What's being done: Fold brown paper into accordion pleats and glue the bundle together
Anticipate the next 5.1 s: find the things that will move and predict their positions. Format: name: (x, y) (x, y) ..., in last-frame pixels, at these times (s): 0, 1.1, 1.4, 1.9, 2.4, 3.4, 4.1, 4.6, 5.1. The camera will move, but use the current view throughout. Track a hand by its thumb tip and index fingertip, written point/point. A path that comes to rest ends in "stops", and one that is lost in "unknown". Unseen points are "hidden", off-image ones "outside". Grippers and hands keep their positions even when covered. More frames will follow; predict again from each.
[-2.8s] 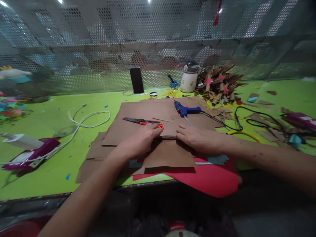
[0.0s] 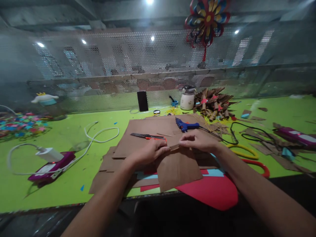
partly pleated brown paper sheet: (178, 167) (178, 158) (178, 157) (191, 167) (169, 161) (172, 167) (177, 165) (177, 163) (176, 165)
left hand: (169, 149)/(165, 155) (165, 145)/(163, 150) (164, 144)/(160, 151) (170, 151)/(166, 158) (158, 129)/(160, 134) unknown
right hand: (181, 145)/(182, 149) (183, 136)/(186, 139) (186, 129)/(187, 137) (190, 149)/(175, 139) (180, 146)/(176, 148) (176, 152)/(174, 152) (174, 152)/(175, 152) (184, 150)/(183, 153) (190, 152)/(186, 155)

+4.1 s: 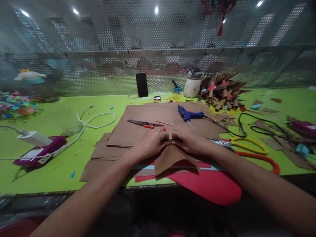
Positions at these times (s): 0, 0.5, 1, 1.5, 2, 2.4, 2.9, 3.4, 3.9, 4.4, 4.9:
partly pleated brown paper sheet: (175, 157) (176, 154) (175, 157) (176, 159) (168, 165) (170, 163) (171, 158) (175, 156) (177, 154) (180, 148) (177, 157)
left hand: (170, 141)/(167, 143) (160, 142)/(163, 145) (160, 145)/(161, 147) (158, 146)/(162, 147) (169, 141)/(161, 149) (170, 142)/(164, 149) (170, 142)/(167, 148) (172, 143)/(171, 145) (169, 142)/(168, 146) (170, 138)/(167, 141) (174, 143)/(173, 145)
right hand: (173, 142)/(174, 143) (184, 141)/(183, 144) (190, 143)/(186, 146) (190, 144)/(186, 146) (184, 141)/(179, 143) (180, 136)/(174, 137) (184, 136)/(176, 125) (180, 133)/(181, 137) (183, 132)/(184, 135) (185, 129)/(187, 133) (179, 139)/(177, 142)

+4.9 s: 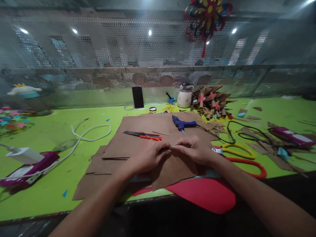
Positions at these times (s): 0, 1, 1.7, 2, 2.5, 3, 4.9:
partly pleated brown paper sheet: (174, 167) (178, 154) (179, 158) (175, 170) (174, 167) (170, 170) (173, 171)
left hand: (170, 153)/(170, 155) (165, 144)/(164, 152) (162, 138)/(166, 140) (167, 141)/(168, 140) (166, 154)/(166, 154) (164, 156)/(164, 156) unknown
right hand: (175, 149)/(173, 152) (191, 133)/(181, 130) (182, 143)/(177, 145) (173, 154)/(175, 157) (173, 155)/(173, 154) (176, 158)/(175, 155) (189, 160)/(185, 163)

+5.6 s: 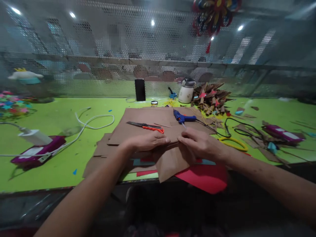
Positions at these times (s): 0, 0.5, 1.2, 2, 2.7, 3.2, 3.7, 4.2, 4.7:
partly pleated brown paper sheet: (174, 159) (171, 156) (170, 153) (173, 154) (176, 146) (192, 164) (175, 149) (168, 151) (170, 149)
left hand: (172, 141)/(163, 150) (172, 143)/(167, 149) (169, 140)/(163, 144) (171, 142)/(165, 147) (168, 136)/(165, 142) (177, 147)/(175, 154) (159, 115)/(162, 117) (165, 139)/(165, 142) (167, 140)/(166, 140)
right hand: (185, 145)/(181, 144) (187, 144)/(179, 131) (173, 138)/(175, 142) (177, 142)/(172, 143) (187, 128)/(180, 132) (189, 150)/(178, 146) (178, 140)/(176, 142) (173, 140)/(172, 142) (174, 141)/(175, 142)

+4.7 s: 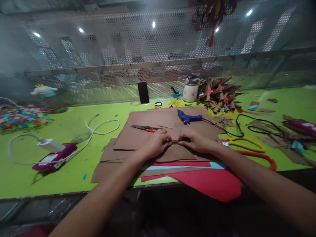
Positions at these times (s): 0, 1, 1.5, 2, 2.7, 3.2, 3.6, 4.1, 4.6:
partly pleated brown paper sheet: (175, 151) (178, 151) (176, 156) (173, 159) (177, 154) (180, 152) (181, 148) (179, 149) (182, 146)
left hand: (172, 143)/(171, 143) (167, 144)/(171, 146) (170, 141)/(168, 148) (175, 141)/(172, 150) (177, 144)/(175, 148) (177, 144)/(177, 145) (173, 141)/(169, 148) (172, 140)/(169, 146) (174, 140)/(172, 146)
right hand: (179, 143)/(180, 144) (191, 143)/(187, 146) (187, 142)/(185, 145) (184, 138)/(181, 141) (181, 141)/(180, 140) (181, 138)/(182, 140) (185, 132)/(185, 137) (184, 139)/(186, 142) (189, 129)/(190, 135)

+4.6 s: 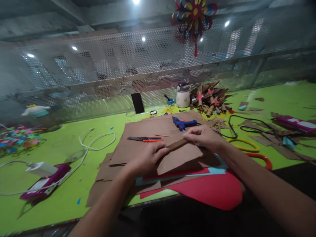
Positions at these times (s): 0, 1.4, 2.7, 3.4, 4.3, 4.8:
partly pleated brown paper sheet: (179, 155) (173, 164) (176, 163) (174, 163) (170, 169) (171, 159)
left hand: (171, 150)/(169, 157) (170, 155)/(167, 158) (164, 159)/(169, 160) unknown
right hand: (185, 138)/(186, 143) (174, 156)/(173, 157) (183, 155)/(184, 159) (190, 160)/(187, 163) (180, 157)/(176, 154) (173, 152)/(179, 157)

